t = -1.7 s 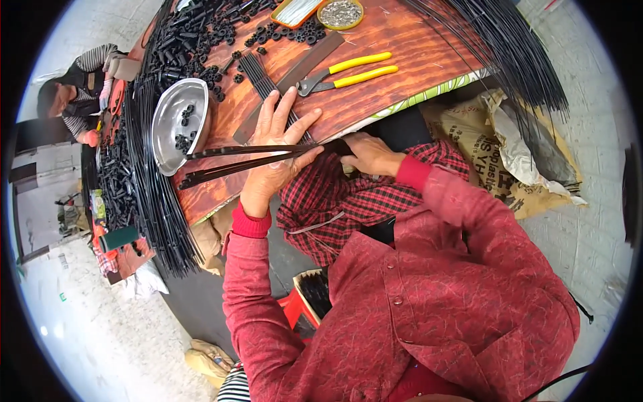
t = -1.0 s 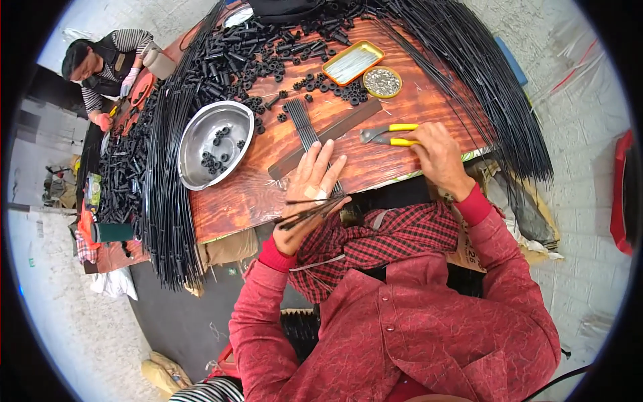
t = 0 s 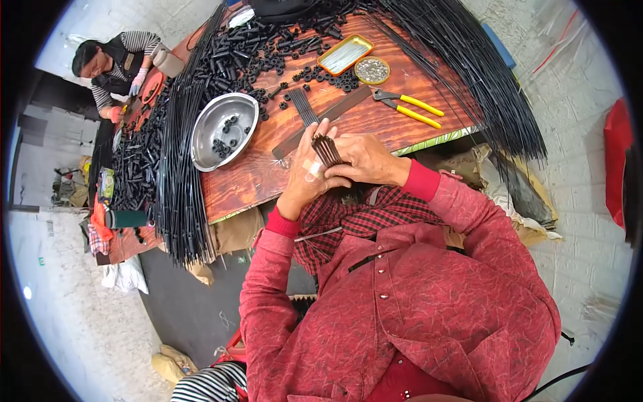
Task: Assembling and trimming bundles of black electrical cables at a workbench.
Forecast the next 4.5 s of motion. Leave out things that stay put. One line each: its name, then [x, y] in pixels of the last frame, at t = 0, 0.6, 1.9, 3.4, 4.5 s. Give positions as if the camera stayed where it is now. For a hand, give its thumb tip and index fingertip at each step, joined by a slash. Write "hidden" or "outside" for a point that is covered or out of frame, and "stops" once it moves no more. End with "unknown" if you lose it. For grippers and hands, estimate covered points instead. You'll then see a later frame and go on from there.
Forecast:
bundle of black hinged ribs: [330, 154] [326, 161] [321, 159] [319, 158] [321, 165]
left hand: [349, 181]/[338, 132] [322, 161]/[332, 144] [308, 161]/[310, 144] [313, 158]/[314, 143] [312, 154]/[314, 141]

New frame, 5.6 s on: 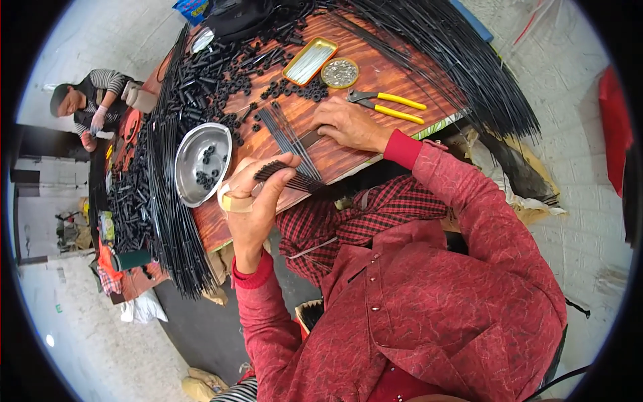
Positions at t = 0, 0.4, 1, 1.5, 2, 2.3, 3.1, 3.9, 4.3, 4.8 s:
thin silver wire: hidden hidden hidden [274, 135] [284, 152] [285, 154] hidden hidden hidden hidden
left hand: [284, 173]/[286, 157] [285, 174]/[286, 159] [287, 175]/[287, 160] [289, 167]/[287, 152] [296, 167]/[294, 153] [298, 168]/[294, 154] [304, 173]/[297, 159] [306, 176]/[299, 159] [305, 178]/[300, 163] [308, 178]/[306, 164]
right hand: [321, 132]/[319, 126] [325, 63]/[321, 62] [301, 63]/[301, 61] [288, 122]/[280, 121] [305, 146]/[293, 146] [306, 145]/[293, 141] [303, 155]/[287, 150] [306, 160]/[293, 155] [303, 163]/[293, 156] [304, 169]/[298, 158]

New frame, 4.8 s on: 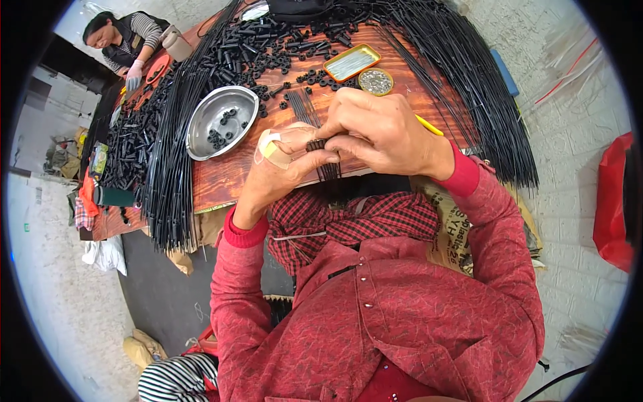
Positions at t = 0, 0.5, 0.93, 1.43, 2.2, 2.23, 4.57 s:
bundle of black hinged ribs: [329, 171] [331, 172] [333, 166] [334, 163] [293, 110] [293, 110] [317, 167]
thin silver wire: hidden hidden hidden [309, 140] [281, 179] [281, 179] [300, 153]
left hand: [333, 157]/[334, 145] [334, 162]/[330, 153] [333, 152]/[331, 143] [350, 181]/[348, 155] [336, 166]/[326, 132] [335, 166]/[326, 132] [344, 180]/[334, 131]
right hand: [337, 144]/[336, 132] [337, 145]/[335, 132] [323, 146]/[319, 130] [326, 140]/[322, 130] [298, 180]/[290, 164] [297, 180]/[290, 163] [333, 119]/[329, 114]

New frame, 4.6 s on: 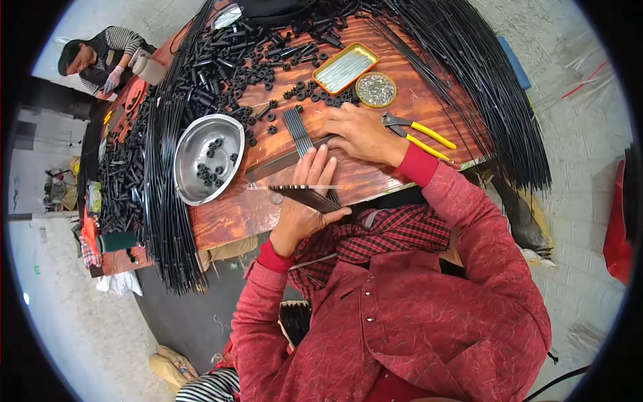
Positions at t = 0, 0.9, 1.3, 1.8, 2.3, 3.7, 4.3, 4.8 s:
thin silver wire: [299, 187] [301, 190] [299, 192] [301, 196] [303, 186] [330, 216] hidden hidden
right hand: [331, 141]/[326, 135] [341, 75]/[342, 73] [339, 76]/[341, 75] [337, 76]/[339, 75] [337, 75]/[338, 73] [309, 106]/[301, 105] [304, 105]/[300, 103] [301, 104]/[300, 101]

